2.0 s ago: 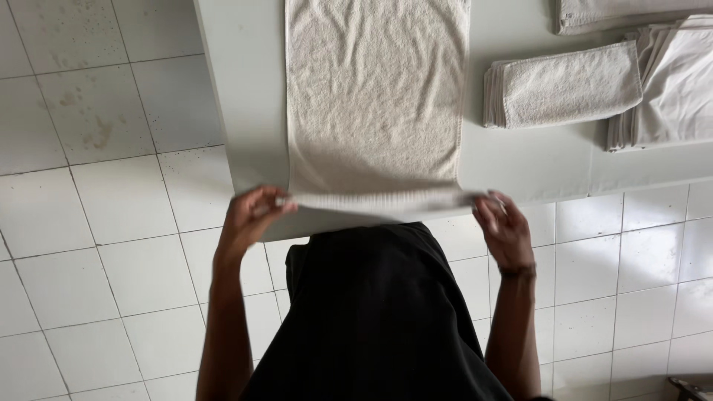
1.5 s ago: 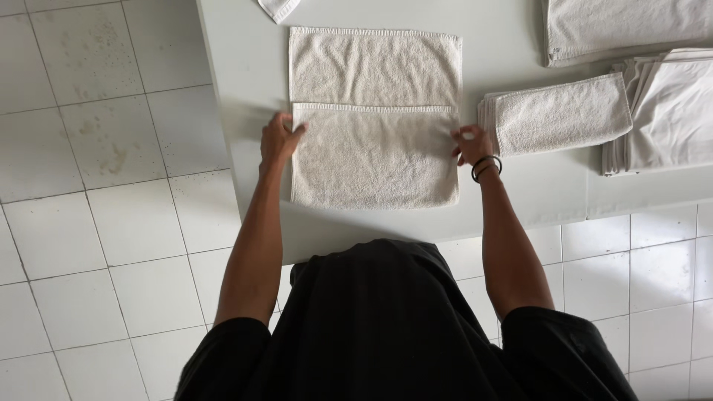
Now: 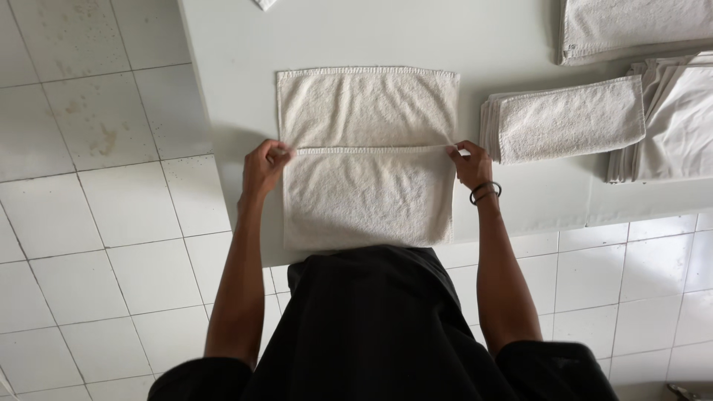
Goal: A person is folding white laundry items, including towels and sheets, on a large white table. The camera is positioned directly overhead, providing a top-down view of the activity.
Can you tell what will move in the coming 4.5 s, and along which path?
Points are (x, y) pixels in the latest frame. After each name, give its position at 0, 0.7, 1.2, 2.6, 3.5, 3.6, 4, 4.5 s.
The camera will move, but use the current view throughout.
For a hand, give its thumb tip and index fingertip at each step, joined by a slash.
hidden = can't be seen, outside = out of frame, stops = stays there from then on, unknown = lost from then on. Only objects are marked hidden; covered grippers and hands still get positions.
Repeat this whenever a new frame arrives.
cream terry hand towel: (368, 158) (372, 131) (369, 129) (368, 179) (374, 167) (373, 168) (368, 188) (361, 210)
left hand: (301, 153)/(290, 149) (294, 57)/(284, 65) (294, 59)/(279, 65) (288, 205)/(286, 194) (308, 182)/(296, 192) (309, 207)/(298, 214) (295, 222)/(290, 222) (299, 235)/(275, 232)
right hand: (446, 146)/(448, 153) (454, 54)/(464, 75) (449, 58)/(463, 58) (477, 205)/(474, 195) (453, 171)/(458, 175) (449, 197)/(450, 198) (446, 215)/(447, 214) (443, 202)/(453, 212)

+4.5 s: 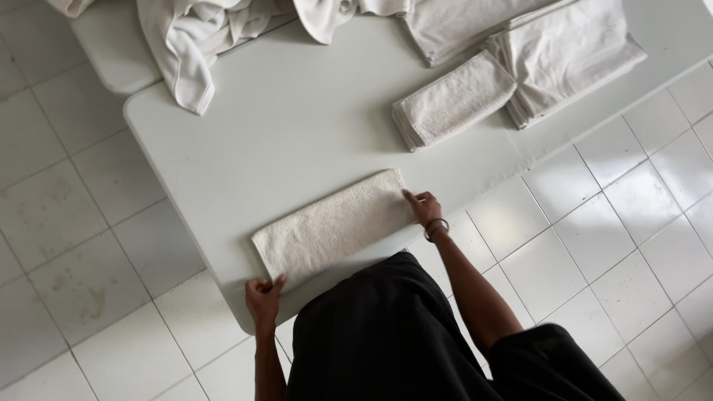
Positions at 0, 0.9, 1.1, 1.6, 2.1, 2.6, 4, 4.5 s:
cream terry hand towel: (333, 228) (354, 239) (397, 227) (506, 72) outside (461, 23) (493, 5) (493, 5)
small white washcloth: (384, 7) (384, 7) (384, 7) (384, 7) (384, 7) (384, 7) (371, 71) (339, 188)
left hand: (288, 273)/(267, 282) (300, 257)/(295, 260) (343, 230)/(344, 239) (459, 40)/(454, 64) outside (438, 17)/(412, 29) (374, 57)/(357, 59) (334, 198)/(311, 212)
right hand: (396, 191)/(412, 200) (415, 202)/(417, 209) (466, 196)/(461, 201) (596, 16)/(592, 22) outside outside (485, 64)/(483, 59) (380, 185)/(356, 162)

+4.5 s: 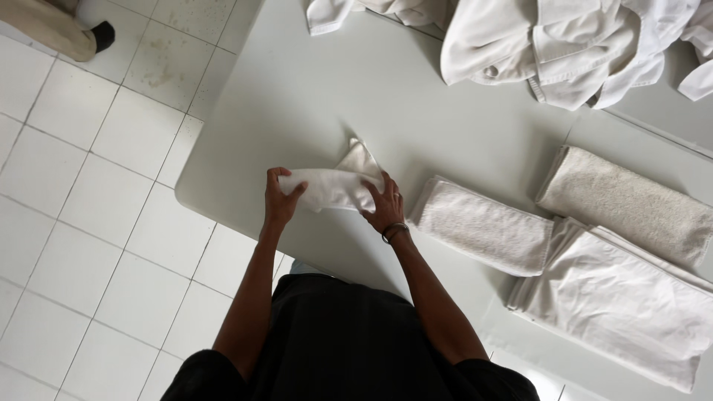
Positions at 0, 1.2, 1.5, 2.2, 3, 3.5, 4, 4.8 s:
small white washcloth: (338, 184) (317, 199) (320, 197) (324, 198) (329, 183) (320, 211) (317, 205) (318, 201)
left hand: (311, 182)/(288, 172) (269, 184)/(260, 171) (290, 138)/(284, 141) (272, 222)/(259, 227) (279, 183)/(274, 181) (268, 210)/(264, 212) (287, 166)/(284, 168) (294, 167)/(291, 161)
right hand: (357, 214)/(359, 180) (350, 237)/(369, 233) (351, 175)/(367, 180) (343, 243)/(351, 252) (362, 203)/(372, 209) (350, 248)/(356, 255) (359, 199)/(365, 203) (350, 192)/(361, 187)

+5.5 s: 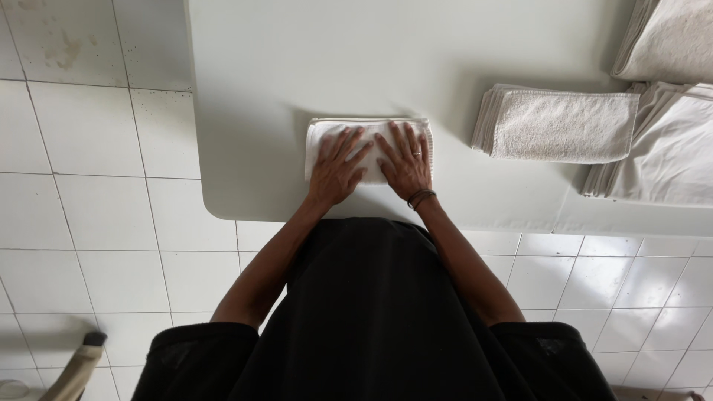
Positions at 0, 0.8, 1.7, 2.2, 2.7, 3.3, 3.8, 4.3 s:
small white washcloth: (369, 149) (366, 149) (372, 164) (478, 182) (577, 121) (571, 119) (566, 130) (558, 132)
left hand: (372, 170)/(379, 142) (342, 161)/(329, 130) (330, 162)/(318, 155) (459, 161)/(449, 156) (567, 108)/(550, 108) (559, 115)/(545, 100) (584, 141)/(590, 96) (565, 176)/(579, 107)
right hand: (375, 159)/(371, 133) (396, 163)/(426, 128) (426, 161)/(434, 162) (551, 195)/(550, 192) (674, 108)/(677, 106) (656, 118)/(676, 109) (612, 123)/(632, 95) (603, 127)/(629, 99)

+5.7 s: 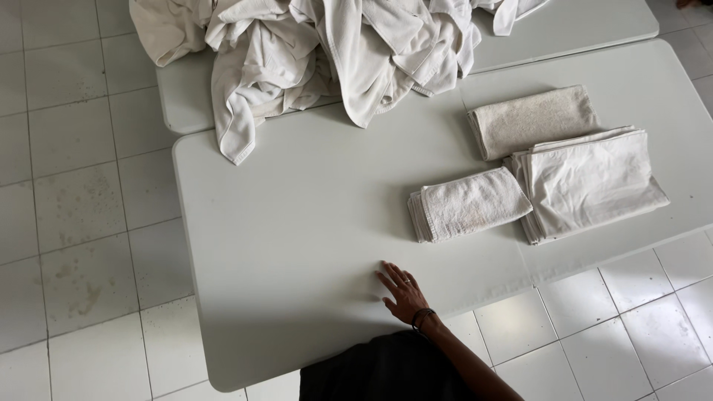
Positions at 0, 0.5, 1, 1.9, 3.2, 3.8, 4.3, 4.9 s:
large white terry towel: (363, 67) (363, 67) (377, 54) (338, 254) (335, 276) (335, 278) (332, 266) (315, 224)
left hand: outside (358, 331)/(343, 318) (351, 365)/(342, 367) (303, 300)/(299, 305) (301, 283)/(293, 272) (288, 304)/(267, 305) (292, 213)/(286, 221) (274, 171)/(241, 147)
right hand: (383, 304)/(374, 275) (354, 160)/(350, 142) (393, 85)/(392, 84) (317, 381)/(307, 358) (393, 278)/(402, 279) (403, 256)/(413, 248) (403, 196)/(386, 198) (396, 157)/(390, 168)

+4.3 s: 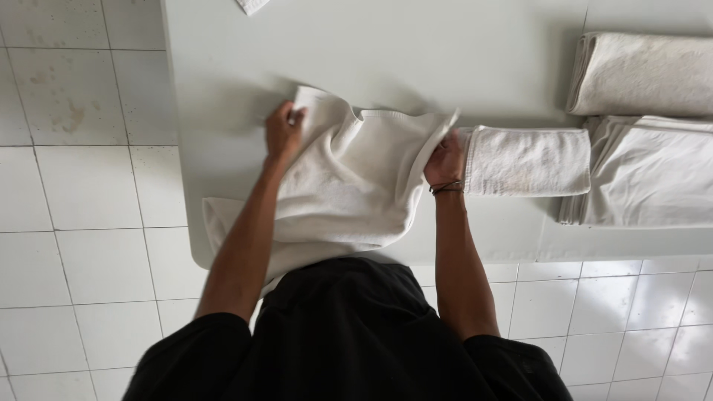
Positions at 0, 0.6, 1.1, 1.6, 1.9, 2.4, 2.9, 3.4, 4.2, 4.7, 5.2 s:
large white terry towel: (345, 184) (338, 129) (326, 150) (333, 175) (333, 182) (332, 182) (332, 178) (335, 183) (348, 140) (329, 170) (330, 166)
left hand: (312, 102)/(302, 110) (300, 35)/outside (242, 208)/(227, 204) (225, 236)/(220, 236) (227, 248)/(225, 248) (240, 286)/(230, 257) (231, 252)/(223, 244) (208, 212)/(212, 204) (219, 193)/(216, 189) (234, 238)/(226, 232) (241, 164)/(230, 171)
right hand: (457, 121)/(433, 116) (471, 64)/(454, 74) (357, 213)/(361, 199) (425, 226)/(427, 233) (406, 252)/(412, 247) (390, 279)/(409, 255) (394, 282)/(393, 272) (430, 260)/(446, 248) (441, 243)/(437, 249) (418, 242)/(424, 255) (423, 177)/(436, 190)

